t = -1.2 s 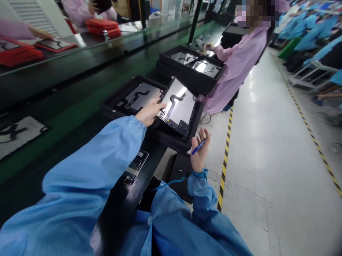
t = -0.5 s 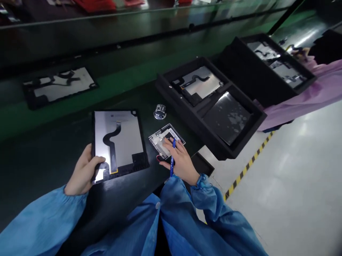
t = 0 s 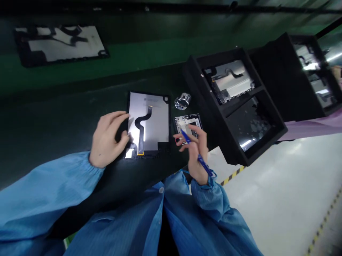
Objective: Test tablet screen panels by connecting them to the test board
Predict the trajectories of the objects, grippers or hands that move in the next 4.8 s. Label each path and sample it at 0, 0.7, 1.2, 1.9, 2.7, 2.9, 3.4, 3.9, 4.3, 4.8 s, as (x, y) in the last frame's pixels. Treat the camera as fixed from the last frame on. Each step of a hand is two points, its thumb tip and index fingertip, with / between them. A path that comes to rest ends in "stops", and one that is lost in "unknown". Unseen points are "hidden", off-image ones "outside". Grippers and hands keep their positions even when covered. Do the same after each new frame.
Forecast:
blue pen: (197, 153) (171, 155) (177, 134) (193, 121) (190, 141) (190, 141) (188, 140) (192, 139) (189, 141) (192, 141)
left hand: (127, 130)/(132, 114) (136, 128)/(146, 120) (137, 128)/(146, 121) (164, 125)/(170, 128) (172, 133)/(171, 130) (171, 132)/(171, 131) (173, 130)/(174, 129) (171, 131)/(173, 131) (172, 129)/(175, 129) (174, 134)/(175, 132)
right hand: (187, 141)/(183, 129) (147, 143)/(156, 152) (156, 122)/(161, 124) (163, 116)/(174, 114) (184, 129)/(178, 123) (184, 129)/(179, 124) (176, 131)/(180, 133) (181, 128)/(184, 130) (176, 133)/(178, 132) (178, 132)/(183, 133)

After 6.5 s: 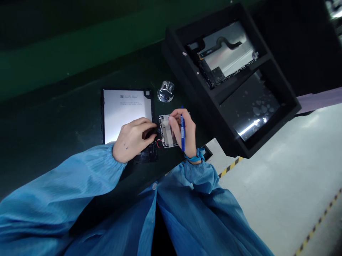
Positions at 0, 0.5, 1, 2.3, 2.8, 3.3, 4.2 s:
tablet screen panel with flex cable: (129, 124) (130, 127) (121, 137) (117, 118) hidden hidden (127, 120)
blue pen: (183, 133) (163, 145) (178, 149) (187, 140) (185, 140) (157, 139) (168, 129)
left hand: (155, 132)/(157, 125) (105, 152)/(98, 132) (82, 115)/(108, 108) (84, 111)/(92, 111) unknown
right hand: (168, 119)/(170, 118) (155, 165)/(151, 120) (151, 166)/(152, 106) (170, 134)/(182, 116) (174, 130)/(177, 130) (142, 133)/(158, 101) (149, 118)/(168, 86)

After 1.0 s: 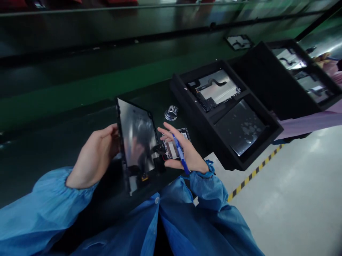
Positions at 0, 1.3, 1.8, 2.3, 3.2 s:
tablet screen panel with flex cable: (138, 144) (130, 132) hidden hidden (139, 133)
blue pen: (181, 154) (187, 152) (185, 151) (164, 147) (173, 139)
left hand: (117, 126)/(131, 122) (108, 125)/(111, 125) unknown
right hand: (159, 167)/(162, 122) (173, 146)/(183, 132) (177, 143)/(179, 143) (153, 142)/(166, 119) (160, 131)/(173, 110)

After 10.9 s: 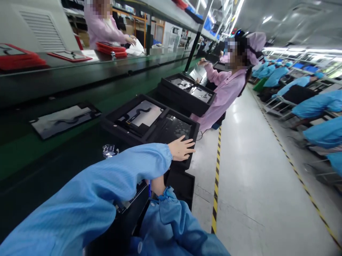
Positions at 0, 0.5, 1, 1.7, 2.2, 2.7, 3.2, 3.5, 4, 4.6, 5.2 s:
tablet screen panel with flex cable: (175, 133) (177, 135) (179, 109) (29, 213) (62, 208) (56, 206) (56, 206) (56, 206) (34, 221) (59, 209) (62, 207)
blue pen: hidden hidden (151, 179) (133, 189) (135, 194) (93, 229) (91, 236) (85, 200) (60, 187) (120, 176) (120, 180)
small test circuit board: (131, 199) (131, 199) (131, 199) (120, 183) (117, 175) (117, 175) (117, 175) (117, 175) (117, 175) (120, 181) (121, 184)
left hand: (188, 156)/(195, 152) (186, 152)/(188, 146) (177, 123)/(182, 110) outside (29, 234)/(13, 217) (54, 237)/(47, 210) (55, 238)/(46, 211) (55, 237)/(47, 212) (9, 229)/(24, 205) (86, 200)/(92, 194) (97, 199)/(101, 194)

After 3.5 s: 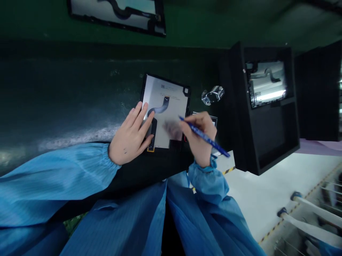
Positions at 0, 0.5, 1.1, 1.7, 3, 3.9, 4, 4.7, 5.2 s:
tablet screen panel with flex cable: (164, 114) (164, 117) (163, 118) (161, 116) (162, 115) (160, 114) (159, 114) (158, 116) (165, 122)
blue pen: (205, 137) (198, 109) (207, 133) (207, 136) (204, 135) (204, 135) (205, 135) (202, 136) (195, 144)
small test circuit board: (206, 127) (206, 127) (203, 136) (205, 140) (210, 140) (213, 141) (213, 141) (215, 142) (231, 145)
left hand: (153, 134)/(156, 112) (156, 111)/(161, 97) (183, 130)/(185, 127) (182, 134)/(184, 131) (186, 135)/(185, 134) (184, 135)/(183, 134) (184, 135)/(183, 134) (185, 134)/(184, 133) (142, 146)/(130, 115)
right hand: (179, 120)/(184, 122) (171, 104)/(186, 103) (202, 122)/(197, 119) (202, 124)/(198, 124) (203, 122)/(199, 123) (203, 122)/(199, 123) (204, 122)/(199, 123) (190, 131)/(197, 119) (179, 160)/(196, 119)

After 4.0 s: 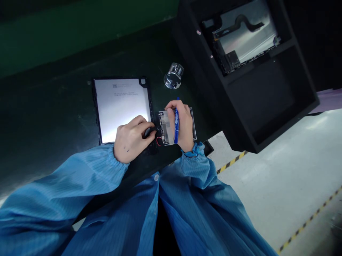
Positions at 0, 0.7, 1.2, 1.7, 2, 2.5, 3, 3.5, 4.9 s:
tablet screen panel with flex cable: (123, 114) (124, 116) (125, 121) (120, 113) (166, 117) (141, 118) (124, 119) (126, 121) (131, 125)
blue pen: (176, 122) (173, 124) (165, 134) (187, 126) (210, 119) (202, 128) (190, 130) (163, 135) (164, 120)
small test circuit board: (177, 127) (176, 128) (175, 127) (175, 127) (175, 127) (173, 130) (174, 128) (152, 133) (152, 133)
left hand: (153, 128)/(154, 127) (155, 127)/(155, 126) (96, 152)/(85, 124) (19, 67)/(97, 78) (106, 104)/(126, 101) unknown
right hand: (170, 109)/(166, 111) (158, 122)/(160, 108) (158, 155)/(150, 108) (158, 147)/(163, 78) (177, 106)/(184, 74) (183, 112)/(183, 104) (182, 118)/(179, 123) (146, 133)/(164, 94) (138, 111)/(150, 115)

